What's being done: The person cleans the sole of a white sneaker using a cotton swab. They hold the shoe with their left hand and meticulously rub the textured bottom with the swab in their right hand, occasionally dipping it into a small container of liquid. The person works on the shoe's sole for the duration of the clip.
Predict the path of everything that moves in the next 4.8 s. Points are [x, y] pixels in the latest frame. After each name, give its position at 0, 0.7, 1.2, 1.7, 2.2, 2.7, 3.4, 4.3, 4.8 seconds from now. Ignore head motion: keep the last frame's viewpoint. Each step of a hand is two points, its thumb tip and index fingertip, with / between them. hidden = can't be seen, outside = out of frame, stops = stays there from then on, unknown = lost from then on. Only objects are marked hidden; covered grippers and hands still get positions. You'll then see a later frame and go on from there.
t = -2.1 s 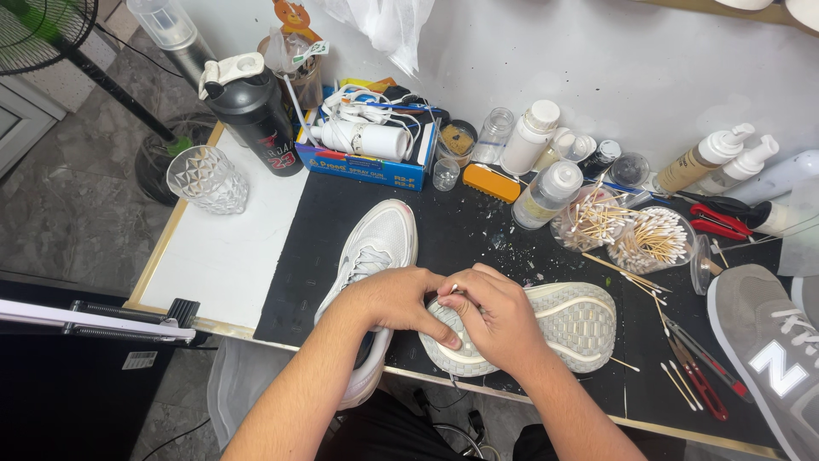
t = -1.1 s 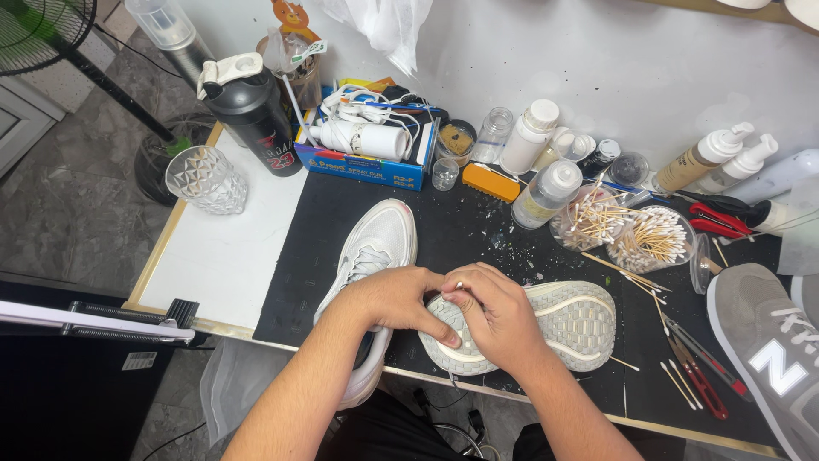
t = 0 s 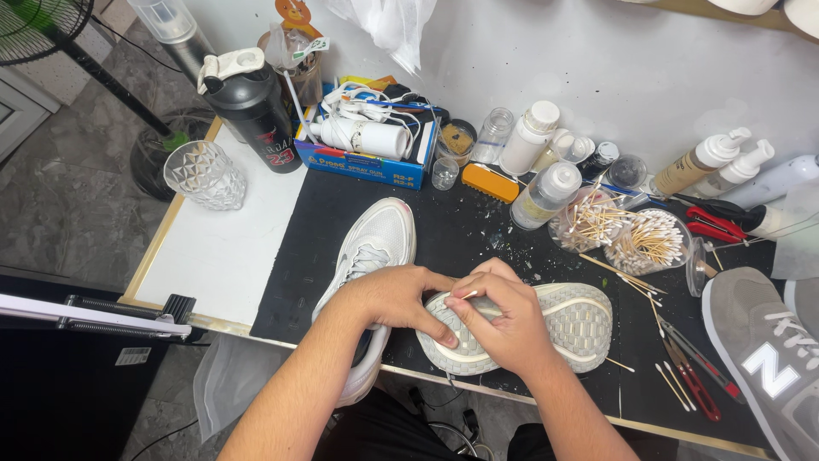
wooden cotton swab: [468, 296] [483, 274] [606, 187] [591, 200] [481, 284] [479, 279] [468, 291] [486, 285] [482, 290]
left hand: [445, 351]/[464, 300] [454, 345]/[445, 272] [456, 372]/[440, 274] [468, 385]/[443, 274] [463, 385]/[436, 277] stops
right hand: [454, 301]/[461, 298] [468, 277]/[476, 274] [600, 183]/[601, 176] [573, 201]/[570, 195] [469, 289]/[471, 280] [465, 286]/[467, 278] [460, 294]/[460, 285] [471, 289]/[473, 283] [465, 295]/[470, 289]

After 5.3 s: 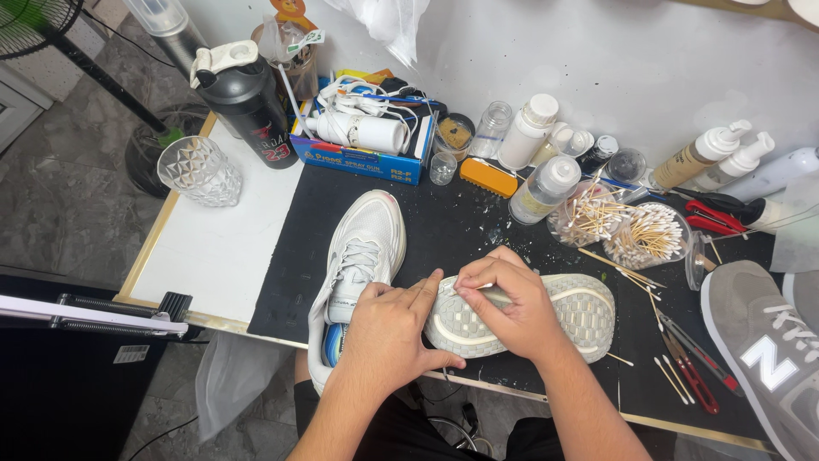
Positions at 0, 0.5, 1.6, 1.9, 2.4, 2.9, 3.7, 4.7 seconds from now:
wooden cotton swab: [480, 287] [467, 276] [473, 314] [472, 319] [469, 320] [604, 191] [469, 302] [470, 317]
right hand: [462, 292]/[466, 288] [458, 283]/[458, 277] [454, 315]/[470, 315] [452, 317]/[474, 324] [451, 318]/[470, 324] [590, 179]/[600, 188] [460, 308]/[472, 304] [453, 315]/[468, 317]

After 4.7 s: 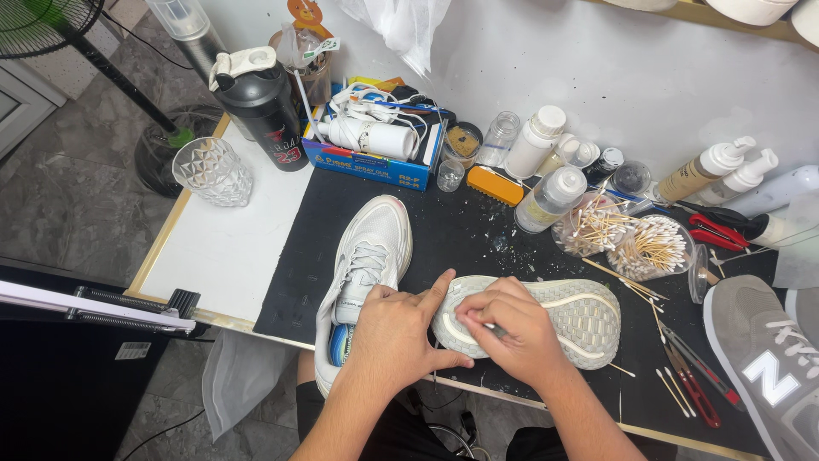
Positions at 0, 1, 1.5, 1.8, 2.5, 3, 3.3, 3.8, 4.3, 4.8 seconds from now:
white sneaker with textured grey sole: [525, 321] [527, 323] [528, 325] [532, 323] [532, 330] [531, 343] [535, 347] [548, 350] [546, 348] [540, 348]
wooden cotton swab: [479, 323] [480, 323] [484, 329] [501, 314] [617, 330] [602, 341] [615, 329] [618, 234] hidden hidden
left hand: [472, 377]/[444, 274] [473, 379]/[445, 273] [475, 381]/[448, 274] [474, 376]/[453, 273] [475, 376]/[467, 270] [459, 379]/[487, 284] [478, 388]/[492, 288] [483, 393]/[493, 287] [491, 391]/[494, 285] [480, 390]/[485, 285]
right hand: [462, 321]/[476, 323] [464, 321]/[480, 325] [460, 324]/[477, 328] [493, 310]/[508, 315] [628, 334]/[613, 345] [611, 345]/[598, 351] [621, 340]/[606, 340] [621, 240]/[626, 237] [629, 237]/[630, 221] [685, 303]/[689, 296]

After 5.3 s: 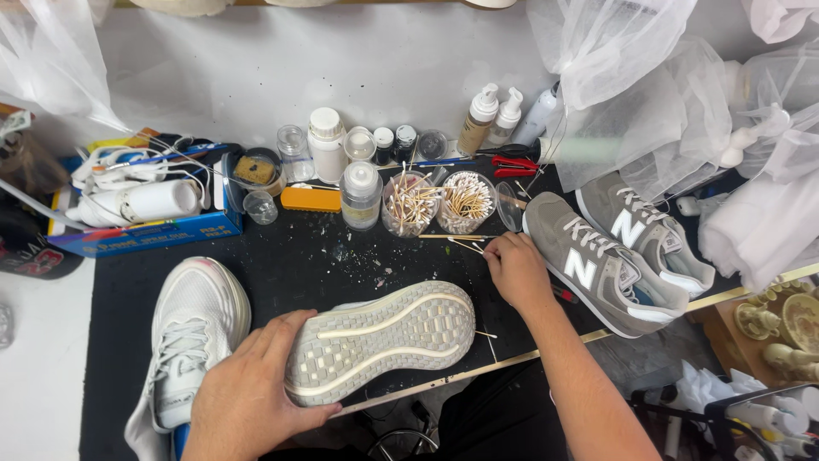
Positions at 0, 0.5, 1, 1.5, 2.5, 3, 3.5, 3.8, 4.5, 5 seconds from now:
white sneaker with textured grey sole: [380, 342] [380, 340] [375, 345] [372, 343] [368, 343] stops
wooden cotton swab: [477, 250] [483, 309] [487, 317] [492, 281] [391, 162] [386, 163] [386, 168] [358, 302] [359, 312] [360, 315]
wooden cotton swab: [485, 334] [485, 334] [478, 327] [473, 287] hidden hidden hidden [438, 265] stops
left hand: [339, 408]/[313, 304] [336, 407]/[306, 306] [327, 422]/[302, 312] stops
right hand: [489, 256]/[492, 253] [491, 317]/[486, 303] [484, 328]/[488, 320] [493, 291]/[493, 287] [381, 166]/[382, 160] [377, 166]/[378, 159] [371, 175]/[371, 167] [351, 308]/[353, 305] [351, 319]/[355, 318] [350, 321]/[355, 318]

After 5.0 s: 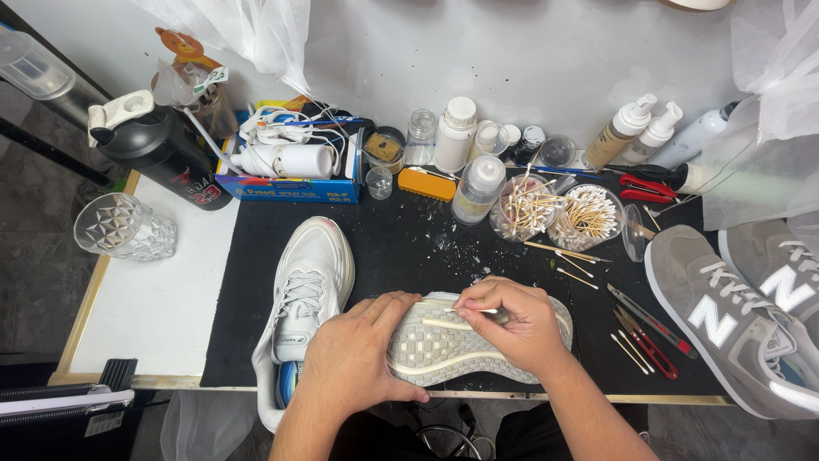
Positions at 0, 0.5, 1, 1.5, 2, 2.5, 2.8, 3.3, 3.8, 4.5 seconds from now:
wooden cotton swab: [475, 310] [472, 312] [473, 310] [473, 308] [473, 306] [506, 249] [529, 171] [489, 256] [460, 317] [461, 324]
right hand: [463, 313]/[469, 311] [461, 315]/[469, 316] [460, 313]/[468, 314] [461, 311]/[470, 314] [458, 305]/[473, 315] [504, 249]/[512, 261] [522, 164]/[531, 175] [484, 256]/[498, 269] [448, 318]/[458, 324] [444, 320]/[458, 328]

